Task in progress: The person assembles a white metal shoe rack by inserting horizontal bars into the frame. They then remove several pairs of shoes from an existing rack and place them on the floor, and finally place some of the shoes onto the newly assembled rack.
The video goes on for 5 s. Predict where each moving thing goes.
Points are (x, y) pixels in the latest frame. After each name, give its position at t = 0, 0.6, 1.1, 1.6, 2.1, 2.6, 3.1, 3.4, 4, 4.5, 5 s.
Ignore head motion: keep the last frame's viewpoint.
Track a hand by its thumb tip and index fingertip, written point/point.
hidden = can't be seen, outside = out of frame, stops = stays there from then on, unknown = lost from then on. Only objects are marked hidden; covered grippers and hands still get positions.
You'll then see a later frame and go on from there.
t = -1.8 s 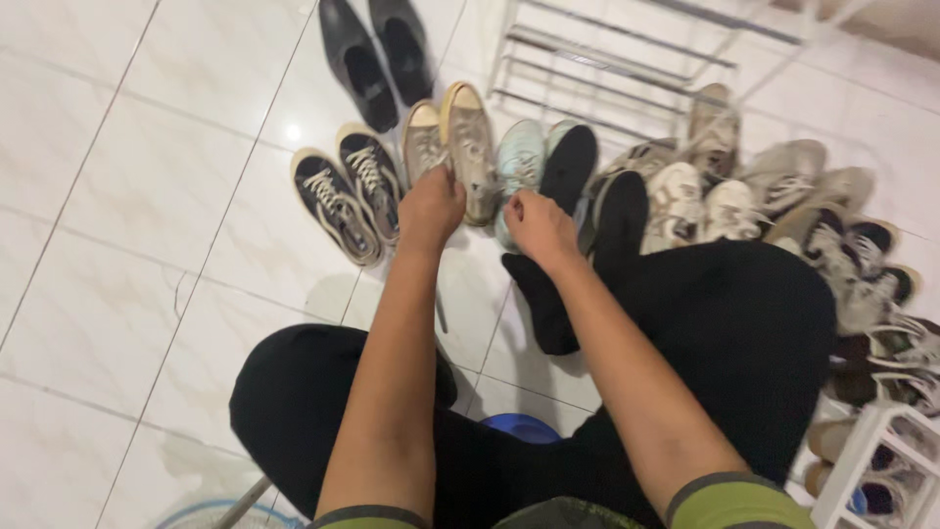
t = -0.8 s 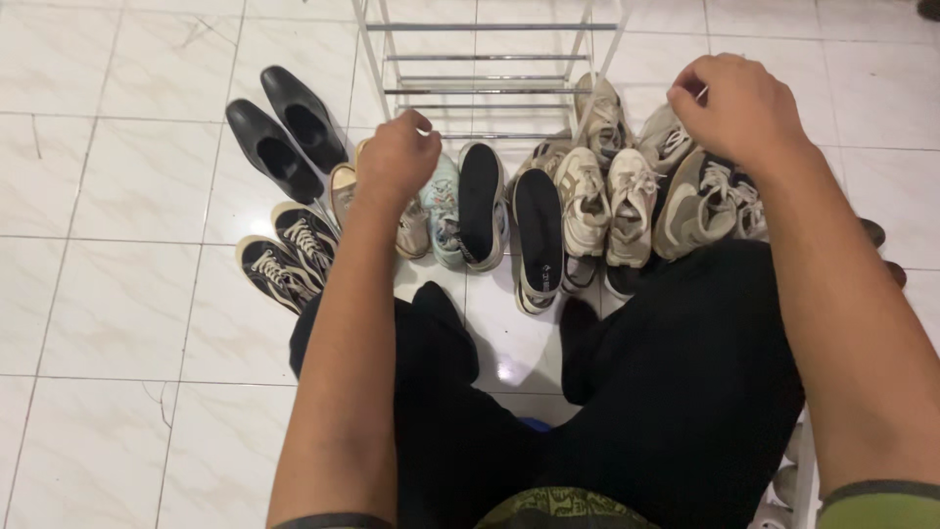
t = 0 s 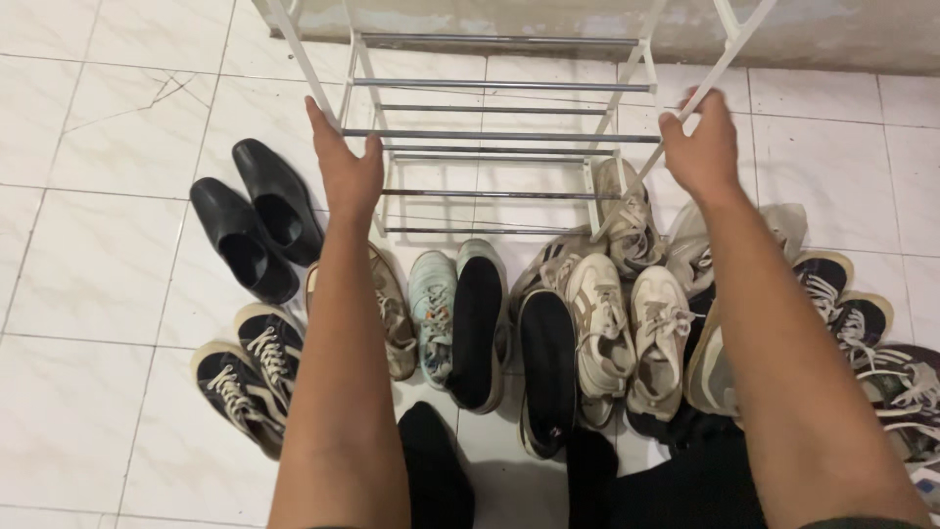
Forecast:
white shoe rack with metal bars: (499, 118) (526, 94) (564, 161) (572, 205) (569, 205) (638, 262) (604, 256) (595, 257) (590, 263) (602, 245) (602, 242)
gray metal rod: hidden hidden outside outside outside outside outside (539, 501) outside (558, 430) (530, 461)
left hand: (372, 137)/(310, 103) (348, 131)/(330, 137) (351, 277)/(349, 272) (323, 332)/(275, 324) (338, 287)/(285, 246) (398, 303)/(363, 246) (364, 312)/(326, 275) (352, 304)/(322, 260) (345, 313)/(305, 283) (357, 313)/(326, 275) (357, 305)/(312, 262)
right hand: (670, 119)/(698, 96) (760, 106)/(760, 101) (785, 258)/(784, 252) (743, 319)/(734, 307) (741, 321)/(742, 304) (501, 378)/(499, 349) (405, 301)/(387, 279) (386, 289)/(401, 286) (413, 309)/(401, 285) (433, 284)/(465, 286) (404, 285)/(424, 277)

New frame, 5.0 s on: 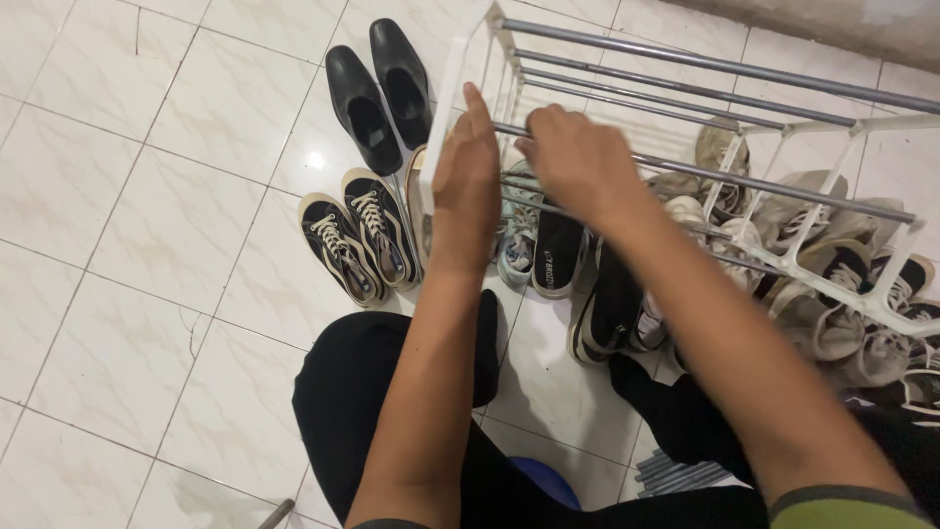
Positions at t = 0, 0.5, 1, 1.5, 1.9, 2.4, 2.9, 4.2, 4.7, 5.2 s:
white shoe rack with metal bars: (705, 154) (703, 153) (695, 145) (696, 144) (694, 146) (692, 144) (687, 147) (686, 151) (681, 149) (681, 133)
gray metal rod: (705, 173) (709, 170) (701, 157) (713, 164) (700, 170) (705, 162) (700, 166) (700, 172) (694, 170) (703, 154)
right hand: (522, 142)/(539, 141) (507, 130)/(530, 140) (505, 130)/(512, 122) (495, 115)/(517, 147) (507, 137)/(511, 128) (493, 127)/(509, 148) (504, 140)/(542, 153) (495, 133)/(513, 151) (506, 137)/(510, 135) (496, 124)/(520, 147)

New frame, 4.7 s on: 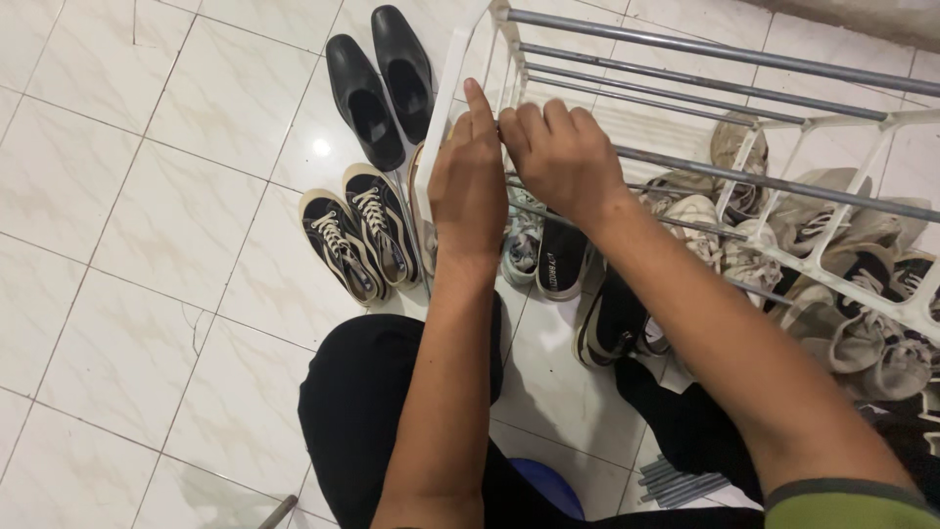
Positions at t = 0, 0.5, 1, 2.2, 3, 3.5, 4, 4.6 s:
white shoe rack with metal bars: (705, 147) (710, 127) (708, 128) (661, 122) (629, 117) (600, 117) (595, 128) (588, 124)
gray metal rod: (720, 172) (729, 152) (702, 160) (712, 144) (727, 151) (694, 147) (684, 154) (668, 154)
left hand: (484, 140)/(462, 82) (485, 145)/(475, 80) (481, 118)/(467, 90) (555, 96)/(530, 87) (705, 190)/(735, 150) (817, 205)/(873, 161) (871, 203)/(822, 196) (866, 180)/(819, 195)
right hand: (519, 129)/(524, 126) (509, 113)/(532, 138) (501, 132)/(513, 119) (772, 175)/(813, 138) (830, 221)/outside (844, 233)/(939, 194) (845, 224)/(937, 189) (839, 227)/(937, 186)

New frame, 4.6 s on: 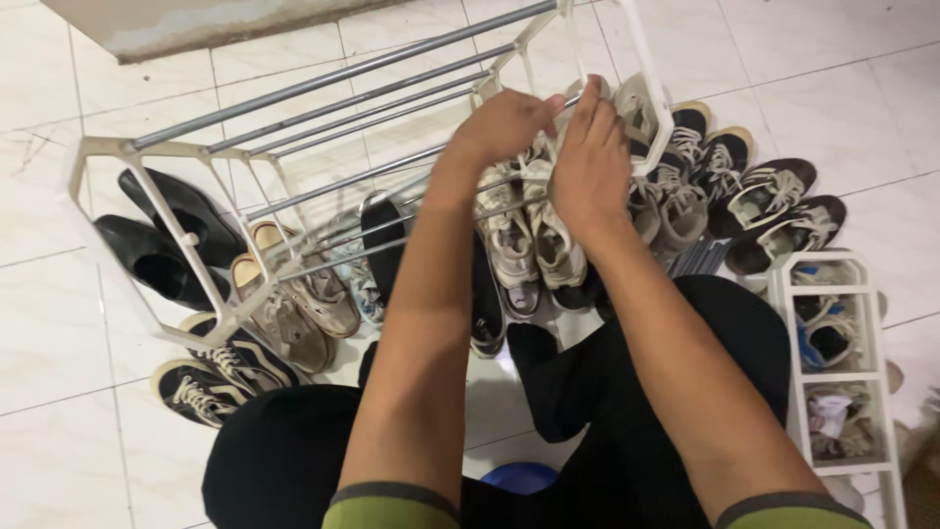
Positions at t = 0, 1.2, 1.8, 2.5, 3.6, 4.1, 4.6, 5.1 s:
white shoe rack with metal bars: (382, 144) (405, 159) (407, 137) (447, 83) (447, 83) (447, 83) (447, 83) (406, 89)
gray metal rod: (404, 163) (392, 237) (382, 253) (586, 190) (269, 334) (243, 335) (220, 359) (220, 359)
left hand: (561, 98)/(545, 124) (541, 201)/(502, 202) (513, 192)/(500, 188) (438, 268)/(431, 267) (358, 349)/(350, 351) (333, 377)/(323, 378) (313, 359)/(298, 363) (241, 211)/(198, 189)
right hand: (574, 144)/(603, 78) (588, 135)/(643, 56) (540, 189)/(517, 165) (747, 111)/(731, 80) (378, 386)/(377, 383) (380, 340)/(382, 331) (415, 274)/(415, 266) (505, 86)/(524, 51)

